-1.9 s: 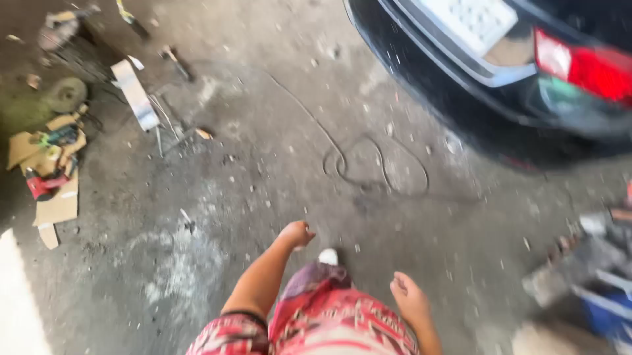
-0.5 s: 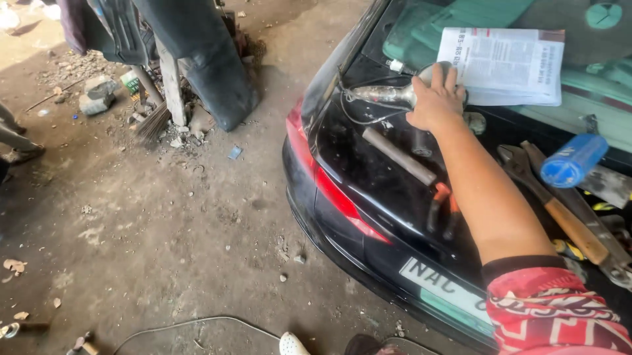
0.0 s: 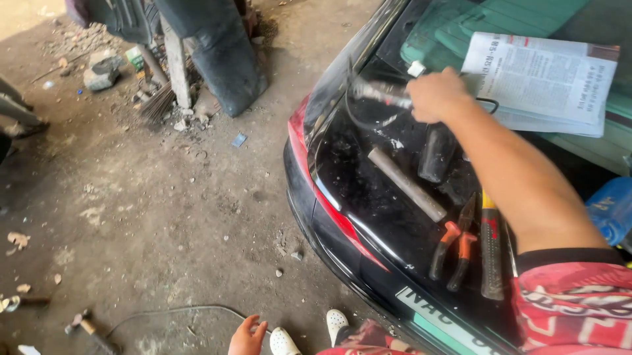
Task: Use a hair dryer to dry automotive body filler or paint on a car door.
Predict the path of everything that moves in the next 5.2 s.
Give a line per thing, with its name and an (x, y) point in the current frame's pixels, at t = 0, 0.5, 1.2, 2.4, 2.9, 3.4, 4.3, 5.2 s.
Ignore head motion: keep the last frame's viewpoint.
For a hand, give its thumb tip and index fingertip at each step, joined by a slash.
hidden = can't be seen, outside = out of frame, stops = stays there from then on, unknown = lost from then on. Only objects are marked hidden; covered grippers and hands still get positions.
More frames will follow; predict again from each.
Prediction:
black and silver hair dryer: (436, 120) (352, 52) outside hidden hidden hidden outside outside
left hand: (264, 324)/(254, 317) (239, 312)/(233, 299) outside/(133, 338) unknown
right hand: (424, 109)/(422, 99) (338, 28)/(332, 24) (83, 327)/outside outside outside (121, 314)/(121, 311) outside outside

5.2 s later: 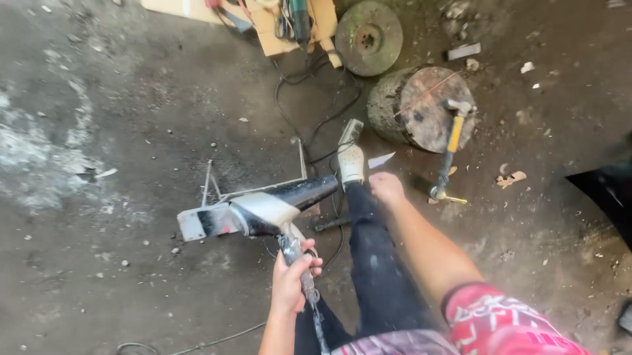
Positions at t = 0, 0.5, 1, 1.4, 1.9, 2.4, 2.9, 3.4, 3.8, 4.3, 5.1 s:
black and silver hair dryer: (272, 209) (306, 211) (312, 197) (273, 247) (255, 260) (239, 308) outside outside outside outside outside
beige power strip: (351, 133) (351, 133) (351, 133) (348, 139) (354, 152) (379, 225) (363, 342) outside (191, 337) outside outside
black power plug with cord: hidden (359, 141) (344, 149) (314, 128) hidden hidden hidden hidden hidden hidden hidden
left hand: (309, 256)/(306, 242) (339, 238)/(330, 228) (345, 225)/(335, 214) (302, 264)/(295, 253) (284, 302)/(276, 281) outside/(258, 334) outside outside outside outside outside
right hand: (372, 178)/(370, 182) (353, 140)/(357, 155) (342, 148)/(345, 157) (349, 140)/(352, 120) (355, 162)/(359, 148) (380, 235)/(389, 222) outside/(382, 344) outside outside/(176, 333) outside outside

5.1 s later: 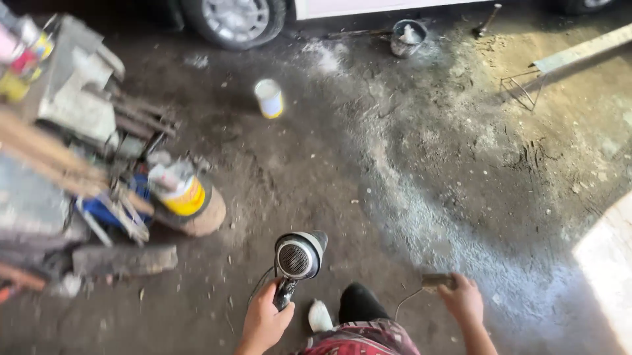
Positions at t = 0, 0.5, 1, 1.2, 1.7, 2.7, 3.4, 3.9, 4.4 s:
black and silver hair dryer: (298, 256) (300, 93) (280, 33) (281, 35) (258, 39) (248, 71) (255, 66) (260, 62) outside
beige power strip: (437, 282) (375, 142) (341, 82) (330, 82) (312, 82) (314, 100) stops
left hand: (291, 301)/(285, 279) (292, 113)/(288, 103) (276, 40)/(275, 40) (280, 38)/(281, 41) (265, 37)/(266, 42) (258, 71)/(261, 75) unknown
right hand: (441, 288)/(453, 275) (378, 140)/(382, 133) (343, 80)/(345, 78) (327, 82)/(329, 82) (311, 89)/(312, 89) (320, 108)/(320, 114) (319, 110)/(315, 111) (315, 74)/(317, 80) outside

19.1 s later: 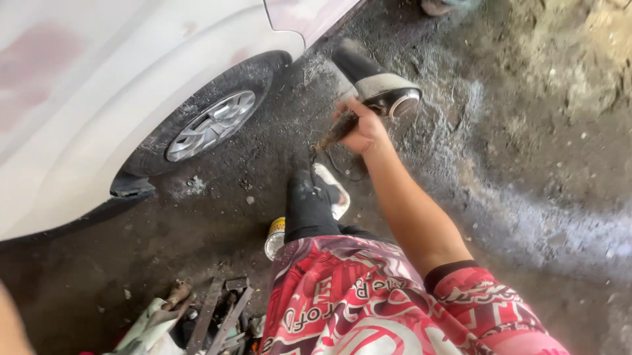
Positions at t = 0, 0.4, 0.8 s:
black and silver hair dryer: (380, 89) (363, 81) (355, 78)
right hand: (351, 98)/(348, 99) (331, 92)/(333, 93) (326, 93)/(331, 93)

